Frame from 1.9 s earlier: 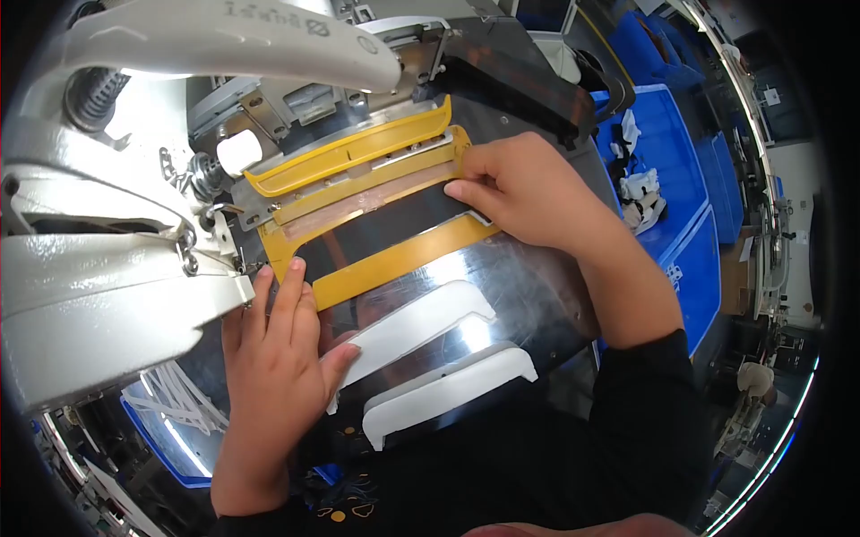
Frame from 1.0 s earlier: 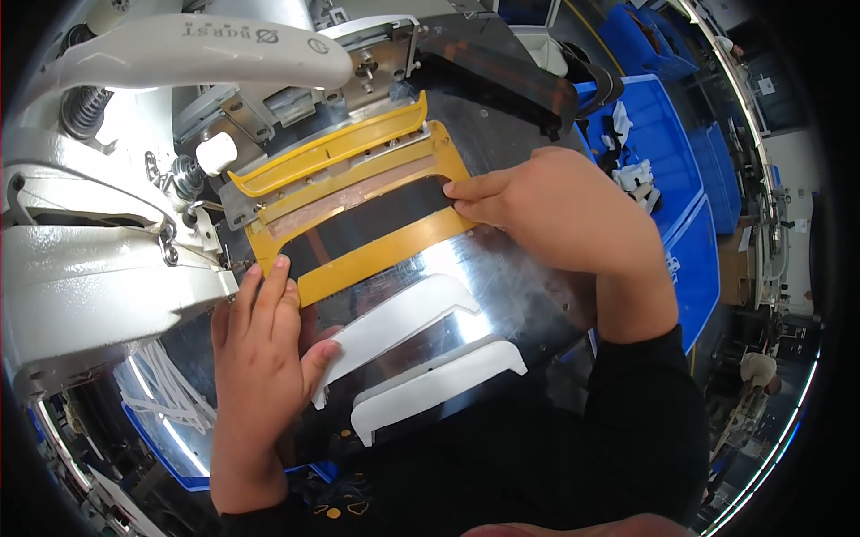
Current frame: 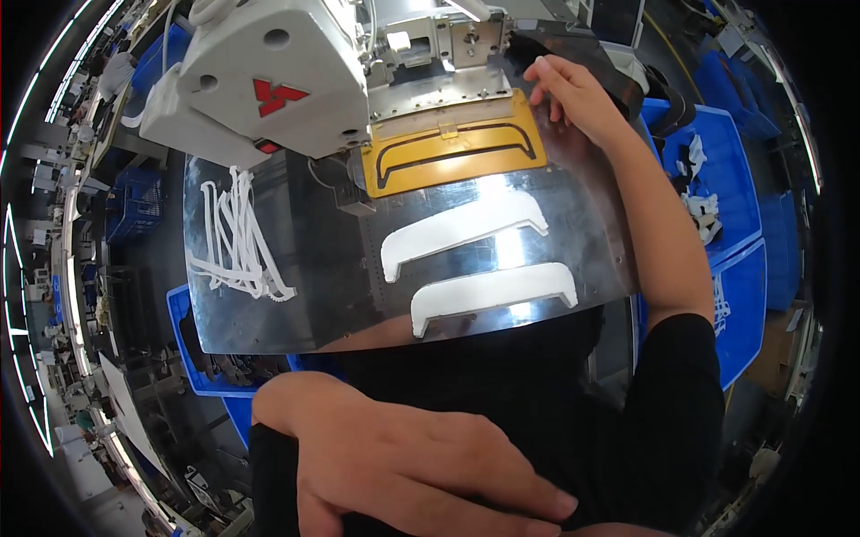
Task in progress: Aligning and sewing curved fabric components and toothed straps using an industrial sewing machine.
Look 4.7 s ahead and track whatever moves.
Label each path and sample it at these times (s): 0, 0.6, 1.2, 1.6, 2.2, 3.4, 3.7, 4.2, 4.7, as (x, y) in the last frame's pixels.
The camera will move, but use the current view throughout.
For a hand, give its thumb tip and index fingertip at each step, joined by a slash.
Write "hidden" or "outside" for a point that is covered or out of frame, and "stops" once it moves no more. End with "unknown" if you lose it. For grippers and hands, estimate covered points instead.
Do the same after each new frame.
yellow hinged template lid: (454, 150) (454, 150) (397, 170) (425, 173) (452, 135) (447, 136) (432, 145) (398, 154) (396, 162)
left hand: outside/(534, 529) outside (438, 242)/(420, 239) (442, 255)/(402, 258) (439, 245)/(426, 198) (415, 224)/(379, 174) (407, 227)/(371, 177) (387, 239)/(361, 172) (390, 246)/(368, 176)
right hand: (532, 63)/(522, 80) (526, 71)/(518, 81) (486, 195)/(471, 157) (503, 201)/(491, 169) (510, 174)/(495, 140) (507, 171)/(491, 139) (496, 175)/(476, 148) (484, 186)/(461, 155) (477, 187)/(457, 155)

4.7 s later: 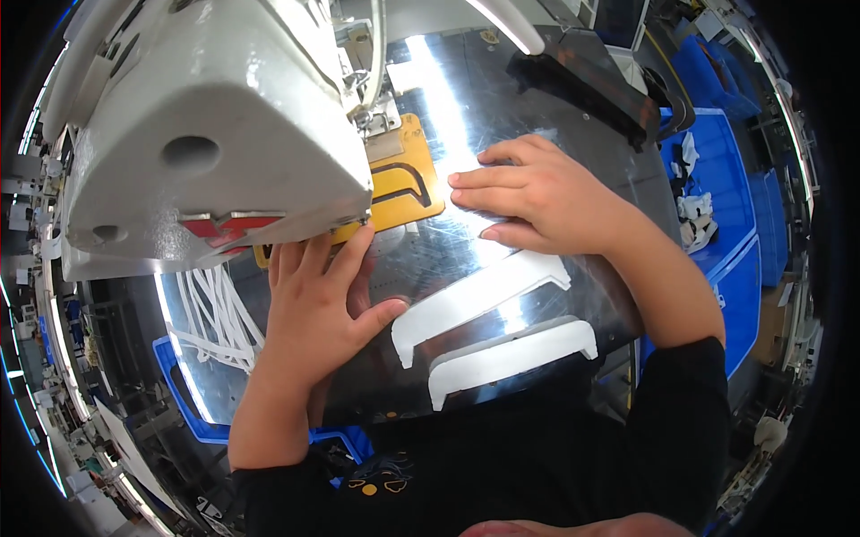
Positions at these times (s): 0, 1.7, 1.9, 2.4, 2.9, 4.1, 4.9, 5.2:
yellow hinged template lid: (387, 196) (331, 235) (331, 235) (330, 245) (362, 235) (462, 185) (463, 123) (463, 123)
dark plaid curved fabric piece: hidden hidden hidden hidden hidden (455, 202) (471, 188) (481, 182)
left hand: (393, 304)/(361, 227) (393, 300)/(356, 222) (395, 306)/(356, 227) (419, 334)/(386, 254) (450, 338)/(426, 247) (422, 320)/(410, 267) (416, 316)/(393, 262) (413, 308)/(389, 252)
right hand: (488, 233)/(463, 196) (491, 232)/(464, 196) (492, 232)/(464, 195) (505, 289)/(501, 247) (508, 296)/(506, 264) (518, 193)/(506, 178) (523, 188)/(542, 164) (545, 194)/(556, 164)

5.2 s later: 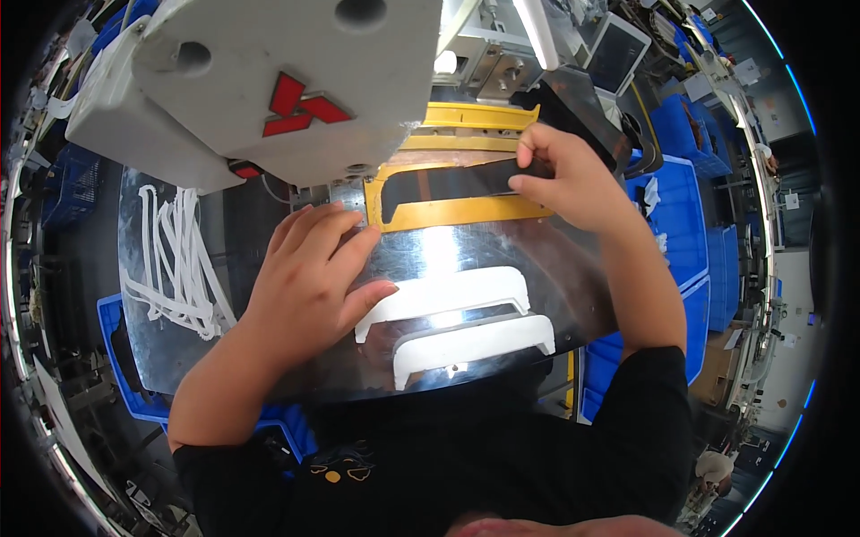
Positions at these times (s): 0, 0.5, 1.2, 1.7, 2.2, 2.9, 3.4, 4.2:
dark plaid curved fabric piece: (460, 181) (424, 255) hidden hidden hidden hidden hidden hidden
bunch of white toothed straps: (175, 264) (175, 264) (175, 264) (174, 293) (214, 295) (244, 328) (244, 294) (218, 256)
left hand: (382, 288)/(367, 229) (348, 297)/(341, 288) (117, 305)/(114, 304) (77, 332)/(95, 326) (203, 340)/(171, 377) (252, 387)/(250, 314) (236, 321)/(215, 272) (231, 269)/(213, 224)
right hand: (516, 201)/(531, 175) (540, 231)/(548, 198) (512, 207)/(501, 179) (510, 218)/(499, 191) (491, 250)/(485, 225) (385, 333)/(353, 251) (315, 276)/(305, 263) (355, 304)/(343, 300)

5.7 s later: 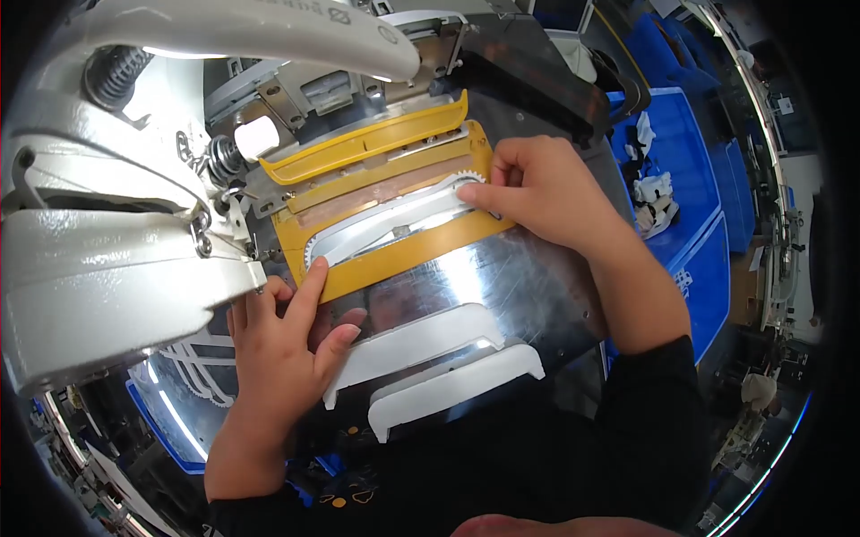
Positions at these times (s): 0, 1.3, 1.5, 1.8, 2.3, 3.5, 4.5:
white toothed strap: (390, 217) (402, 216) (400, 219) (396, 214) (404, 211) (384, 222) (407, 222)
left hand: (358, 331)/(319, 270) (320, 324)/(304, 282) (320, 328)/(304, 286) (412, 328)/(384, 265) (433, 299)/(396, 229) (419, 290)/(368, 220) (373, 377)/(373, 371)
right hand: (467, 196)/(509, 199) (478, 196)/(517, 189) (481, 204)/(515, 193) (486, 198)/(514, 180) (484, 200)/(507, 184) (420, 247)/(407, 203) (449, 361)/(398, 324)

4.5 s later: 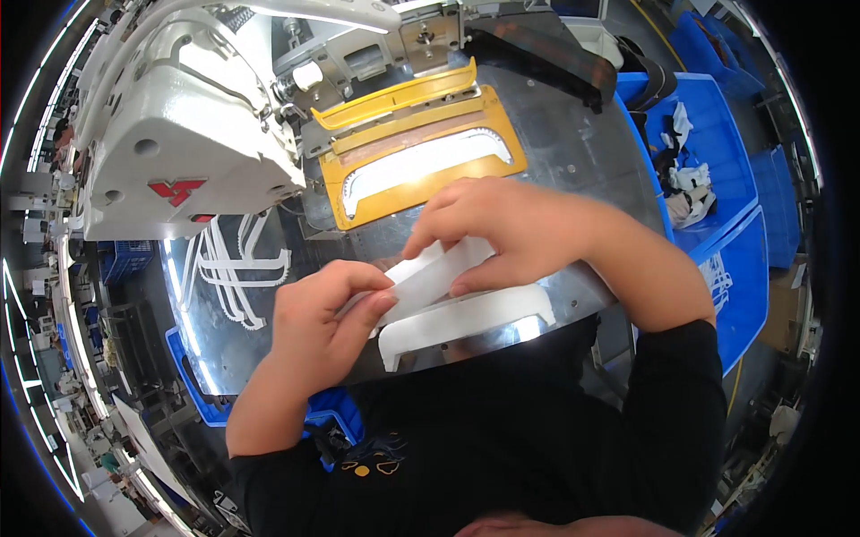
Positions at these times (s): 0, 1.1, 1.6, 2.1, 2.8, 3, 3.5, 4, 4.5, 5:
white curved fabric piece: (427, 277) (426, 171) (426, 171) (425, 173) (424, 177) (424, 176) (421, 177) (420, 175) (435, 169) (435, 169)
left hand: (385, 293)/(386, 286) (358, 237)/(353, 204) (363, 251)/(347, 206) (364, 254)/(353, 210) (361, 260)/(349, 215) (353, 256)/(346, 217) (394, 258)/(371, 195) (402, 262)/(376, 198) (374, 266)/(352, 221) (380, 268)/(358, 230)
right hand: (458, 290)/(413, 248) (491, 151)/(524, 160) (493, 153)/(526, 162) (494, 153)/(524, 161) (491, 155)/(522, 162) (499, 154)/(531, 160) (504, 186)/(480, 164) (484, 191)/(469, 174) (529, 49)/(539, 34) (535, 49)/(541, 44)

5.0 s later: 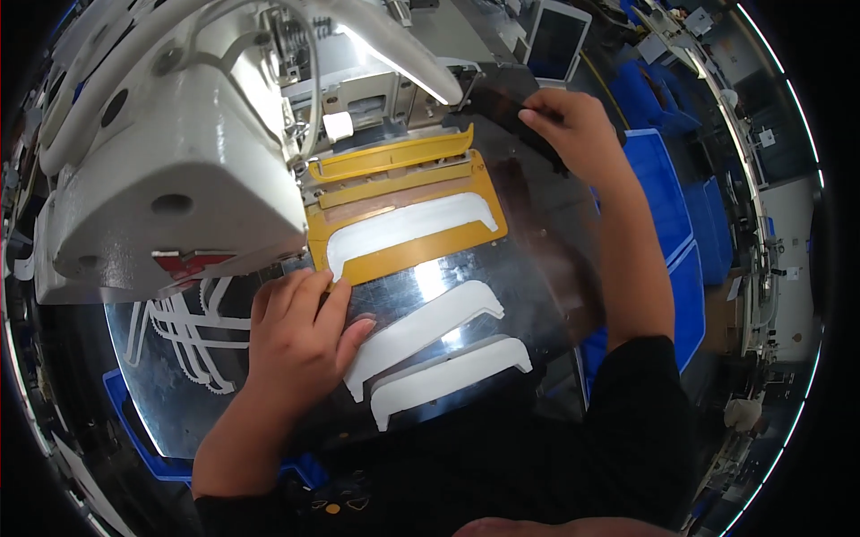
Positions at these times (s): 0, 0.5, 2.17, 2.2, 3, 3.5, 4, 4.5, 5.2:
yellow hinged template lid: (392, 156) (392, 156) (392, 156) (392, 156) (392, 156) (392, 156) (396, 155) (410, 231) (338, 252)
dark plaid curved fabric piece: (517, 118) (400, 228) (401, 229) (402, 228) (402, 228) (403, 227) (410, 220) hidden hidden
left hand: (361, 325)/(339, 286) (353, 316)/(336, 282) (357, 319)/(333, 279) (357, 320)/(332, 279) (349, 328)/(321, 279) (344, 336)/(319, 281) (362, 329)/(352, 301) (369, 333)/(361, 295) (390, 338)/(355, 268)
right hand: (523, 115)/(527, 109) (386, 223)/(395, 212) (456, 203)/(483, 203) (456, 203)/(483, 204) (485, 224)/(513, 220) (518, 238)/(497, 231) (515, 125)/(506, 155) (501, 129)/(490, 164) (481, 166)/(482, 183)

